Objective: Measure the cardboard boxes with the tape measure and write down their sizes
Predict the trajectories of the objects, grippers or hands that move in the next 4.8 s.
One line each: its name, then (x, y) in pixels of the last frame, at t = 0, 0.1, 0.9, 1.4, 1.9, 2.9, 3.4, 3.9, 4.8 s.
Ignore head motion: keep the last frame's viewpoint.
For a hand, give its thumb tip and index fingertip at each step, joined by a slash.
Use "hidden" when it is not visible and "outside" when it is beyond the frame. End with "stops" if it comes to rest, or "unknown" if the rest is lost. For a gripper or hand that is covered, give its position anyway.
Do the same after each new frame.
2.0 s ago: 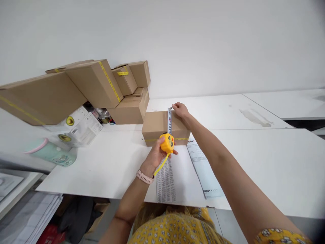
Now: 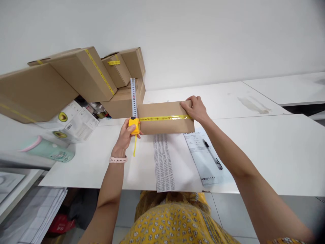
yellow tape measure: (134, 126) (135, 125) (170, 147) (175, 147) (165, 153) (171, 197) (143, 166) (144, 161) (144, 163)
cardboard box with yellow tape stripe: (166, 118) (167, 116) (166, 115) (166, 114) (166, 118) (166, 128) stops
stapled white and blue paper sheets: (189, 161) (189, 161) (189, 161) (189, 161) (189, 161) (189, 161) (189, 161) (189, 161) (215, 160)
black and clear pen: (213, 155) (213, 155) (213, 155) (213, 155) (213, 155) (213, 155) (208, 147) (232, 170) (230, 195)
left hand: (136, 124)/(135, 120) (138, 124)/(136, 119) (174, 149)/(172, 141) (179, 150)/(174, 140) (170, 164)/(165, 144) (174, 212)/(167, 168) (148, 171)/(139, 152) (149, 170)/(144, 158) (177, 176)/(172, 167)
right hand: (183, 101)/(186, 100) (180, 99)/(183, 100) (179, 99)/(170, 97) (180, 99)/(170, 97) (175, 105)/(174, 101) (193, 161)/(193, 159) (205, 147)/(208, 145) (225, 157)/(227, 163) (221, 174)/(221, 183)

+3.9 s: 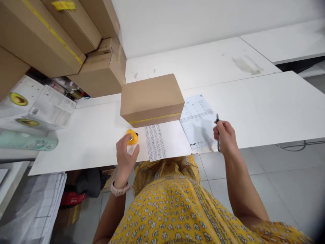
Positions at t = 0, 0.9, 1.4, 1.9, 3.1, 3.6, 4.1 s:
cardboard box with yellow tape stripe: (152, 100) (152, 100) (152, 100) (142, 108) (133, 103) stops
stapled white and blue paper sheets: (182, 131) (189, 125) (197, 101) (210, 61) (181, 124) stops
black and clear pen: (218, 132) (214, 154) (251, 137) outside (216, 152) (230, 161) (306, 83)
left hand: (139, 146)/(132, 135) (167, 145)/(163, 139) (173, 146)/(172, 140) (132, 109)/(127, 100) (161, 116)/(155, 97) (163, 117)/(160, 100) (165, 117)/(160, 101)
right hand: (212, 122)/(214, 127) (208, 137)/(208, 145) unknown

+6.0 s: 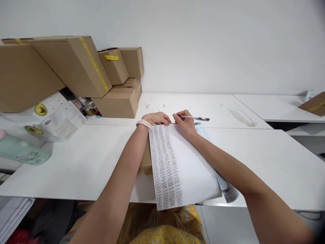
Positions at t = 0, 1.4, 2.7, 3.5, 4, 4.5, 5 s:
black and clear pen: (193, 118) (187, 111) stops
right hand: (174, 114)/(178, 116) (171, 119)/(175, 121) stops

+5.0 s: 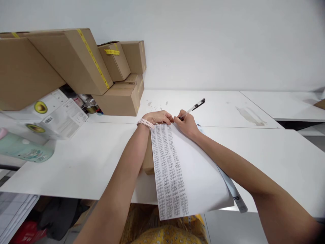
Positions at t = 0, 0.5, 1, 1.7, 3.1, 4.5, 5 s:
stapled white and blue paper sheets: (189, 171) (189, 171) (189, 172) (189, 171) (189, 172) (185, 166) (218, 176)
black and clear pen: (192, 108) (193, 109) (193, 108) (193, 108) (194, 106) (230, 218) (248, 220)
left hand: (170, 126)/(174, 124) (170, 126)/(174, 124) (170, 126)/(174, 124) (170, 126)/(174, 124) (170, 126)/(174, 124) (171, 126)/(174, 124) (163, 117)/(164, 110)
right hand: (176, 119)/(180, 121) (177, 119)/(180, 120) (177, 119)/(181, 120) (177, 119)/(181, 120) (178, 118)/(182, 119) (203, 219)/(194, 181) (227, 190)/(226, 180)

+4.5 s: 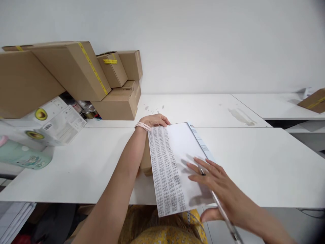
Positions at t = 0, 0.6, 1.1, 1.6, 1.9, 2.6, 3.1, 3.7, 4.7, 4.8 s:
yellow tape measure: hidden (132, 171) (131, 170) (133, 168) (133, 171) (149, 190) (157, 194) (118, 148) stops
stapled white and blue paper sheets: (180, 164) (209, 173) (233, 177) (246, 178) (247, 185) stops
black and clear pen: (220, 207) (236, 207) (235, 212) (235, 215) (243, 210) (224, 185) stops
left hand: (167, 128)/(170, 126) (159, 119)/(160, 114) (134, 166)/(131, 154) (138, 171)/(133, 158) (138, 170)/(133, 159) (150, 207)/(150, 168) (161, 203)/(160, 163) (117, 140)/(123, 134) (119, 140)/(127, 135) (118, 140)/(127, 136)
right hand: (198, 212)/(189, 177) (219, 185)/(217, 174) unknown

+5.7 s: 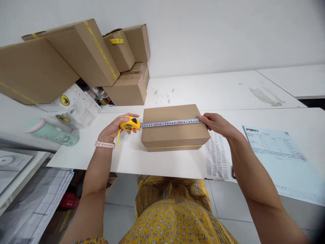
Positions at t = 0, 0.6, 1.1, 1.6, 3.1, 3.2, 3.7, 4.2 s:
yellow tape measure: (131, 124) (161, 176) (186, 161) (188, 164) (143, 146) (159, 165) (177, 175) (178, 177)
cardboard box with yellow tape stripe: (174, 128) (174, 128) (174, 128) (174, 128) (181, 129) (181, 129) (179, 128) (178, 125)
left hand: (131, 119)/(139, 117) (163, 182)/(171, 162) (194, 154)/(188, 152) (197, 155)/(192, 152) (148, 149)/(146, 132) (163, 170)/(163, 148) (183, 179)/(182, 163) (183, 182)/(183, 166)
right hand: (196, 116)/(205, 126) (190, 104)/(198, 111) (173, 105)/(179, 108) (172, 105)/(179, 107) (204, 109)/(202, 109) (205, 110)/(201, 110) (200, 109)/(194, 108) (198, 110)/(185, 104)

